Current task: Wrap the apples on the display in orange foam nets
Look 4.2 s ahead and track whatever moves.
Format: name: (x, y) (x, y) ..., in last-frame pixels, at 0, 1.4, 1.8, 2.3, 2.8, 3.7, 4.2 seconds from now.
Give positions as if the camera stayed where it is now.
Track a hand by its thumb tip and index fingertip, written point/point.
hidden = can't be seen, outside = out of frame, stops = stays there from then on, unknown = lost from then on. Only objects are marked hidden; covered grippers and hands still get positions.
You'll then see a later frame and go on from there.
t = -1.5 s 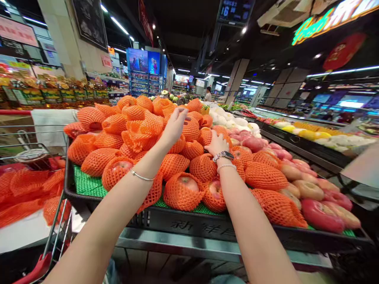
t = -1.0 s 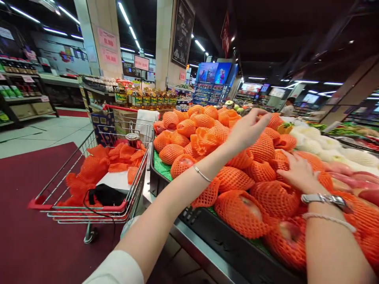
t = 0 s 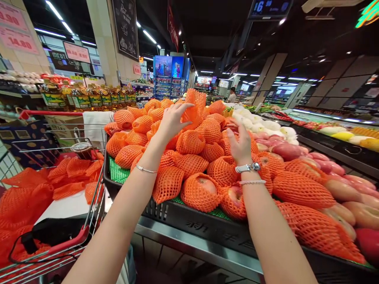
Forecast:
orange foam net: (193, 109) (220, 131) (218, 124) (210, 122) (214, 129) (215, 129) hidden
red apple: hidden hidden hidden hidden hidden (312, 92) (242, 123)
left hand: (190, 123)/(193, 108) (218, 138)/(215, 136) (229, 135)/(223, 117) (220, 135)/(213, 120) (205, 142)/(204, 135) (204, 141)/(209, 143) unknown
right hand: (227, 131)/(227, 121) (215, 134)/(214, 127) (227, 126)/(230, 118) (255, 124)/(251, 117) (278, 145)/(296, 140) (327, 86)/(317, 89) (264, 111)/(239, 115)

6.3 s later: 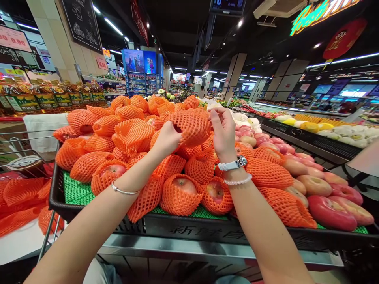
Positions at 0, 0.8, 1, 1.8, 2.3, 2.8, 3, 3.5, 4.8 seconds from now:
orange foam net: (191, 126) (198, 118) (217, 111) (189, 136) (188, 138) (186, 137) (185, 137) (187, 138) (187, 135)
red apple: (192, 126) (196, 122) (215, 113) (189, 136) (188, 138) (186, 137) (185, 137) (187, 138) (187, 135)
right hand: (212, 108)/(209, 114) (213, 111)/(200, 112) (223, 109)/(219, 105) (186, 134)/(203, 98) (193, 130)/(192, 128) (189, 137)/(180, 128) (185, 138)/(179, 128) (186, 138)/(180, 125) (182, 135)/(186, 103)

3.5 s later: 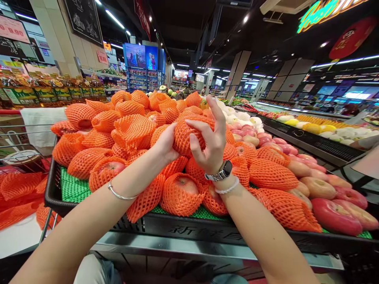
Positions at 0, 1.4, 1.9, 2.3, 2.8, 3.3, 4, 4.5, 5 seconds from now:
orange foam net: (191, 136) (182, 133) (175, 125) (191, 115) (214, 117) (209, 121) (205, 121) (213, 125) (213, 125)
red apple: (191, 136) (182, 133) (175, 125) (191, 115) (214, 117) (209, 121) (205, 121) (213, 125) (213, 125)
right hand: (190, 136)/(184, 122) (186, 132)/(191, 97) (172, 143)/(181, 105) (186, 130)/(209, 90) (207, 124)/(226, 106) (204, 128)/(217, 111) (199, 129)/(205, 113) (205, 114)/(209, 97) (170, 170)/(181, 174)

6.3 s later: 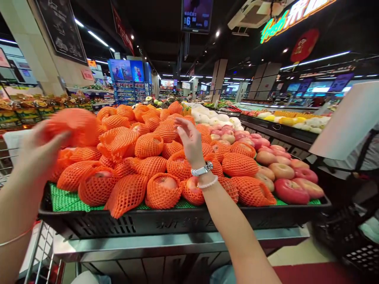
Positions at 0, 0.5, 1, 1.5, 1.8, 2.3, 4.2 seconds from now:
orange foam net: (73, 128) (172, 127) (173, 134) (170, 125) (175, 128) (175, 130) (168, 137)
left hand: (94, 133)/(95, 129) (172, 129)/(171, 123) (171, 135)/(167, 133) (143, 119)/(149, 118) (147, 123)/(154, 123) (157, 127)/(158, 126) (174, 144)/(166, 148)
right hand: (178, 127)/(173, 122) (188, 128)/(189, 125) (181, 124)/(177, 122) (181, 123)/(182, 115) (181, 133)/(187, 112) (179, 132)/(183, 115) (167, 145)/(173, 119)

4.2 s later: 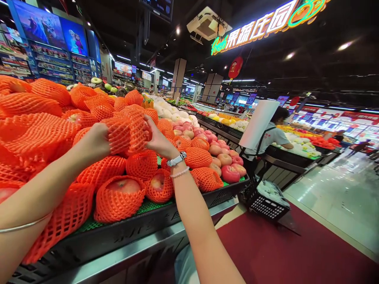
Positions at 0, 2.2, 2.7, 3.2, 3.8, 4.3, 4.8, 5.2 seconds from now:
orange foam net: (126, 133) hidden hidden (127, 132) (125, 132) (127, 131) (110, 122) (113, 120)
red apple: (230, 174) (194, 115) (134, 129) (129, 132) (123, 132) (120, 132) (101, 122) (106, 120)
right hand: (124, 143)/(132, 111) (215, 105)/(193, 109) (142, 114)/(129, 120) (131, 119)/(135, 122) (132, 123)/(141, 131) (139, 117)/(148, 122) (127, 126)/(135, 111) (133, 122)/(142, 110)

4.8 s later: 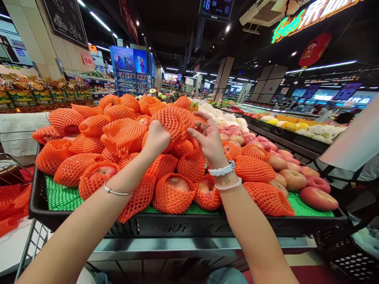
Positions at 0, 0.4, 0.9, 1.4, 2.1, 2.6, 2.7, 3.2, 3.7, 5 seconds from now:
orange foam net: (174, 123) (175, 121) (173, 118) (194, 123) (179, 127) (191, 134) (190, 134) (186, 141) (184, 140) (310, 156)
red apple: (176, 123) (177, 121) (174, 118) (194, 123) (180, 126) (191, 134) (190, 134) (186, 141) (184, 140) (310, 156)
right hand: (189, 127)/(194, 113) (193, 123)/(199, 112) (198, 119)/(186, 122) (206, 117)/(196, 114) (170, 139)/(192, 113) (203, 123)/(204, 119) (205, 124)/(203, 122) (193, 139)/(187, 134) (198, 131)/(193, 115) (294, 159)/(338, 150)

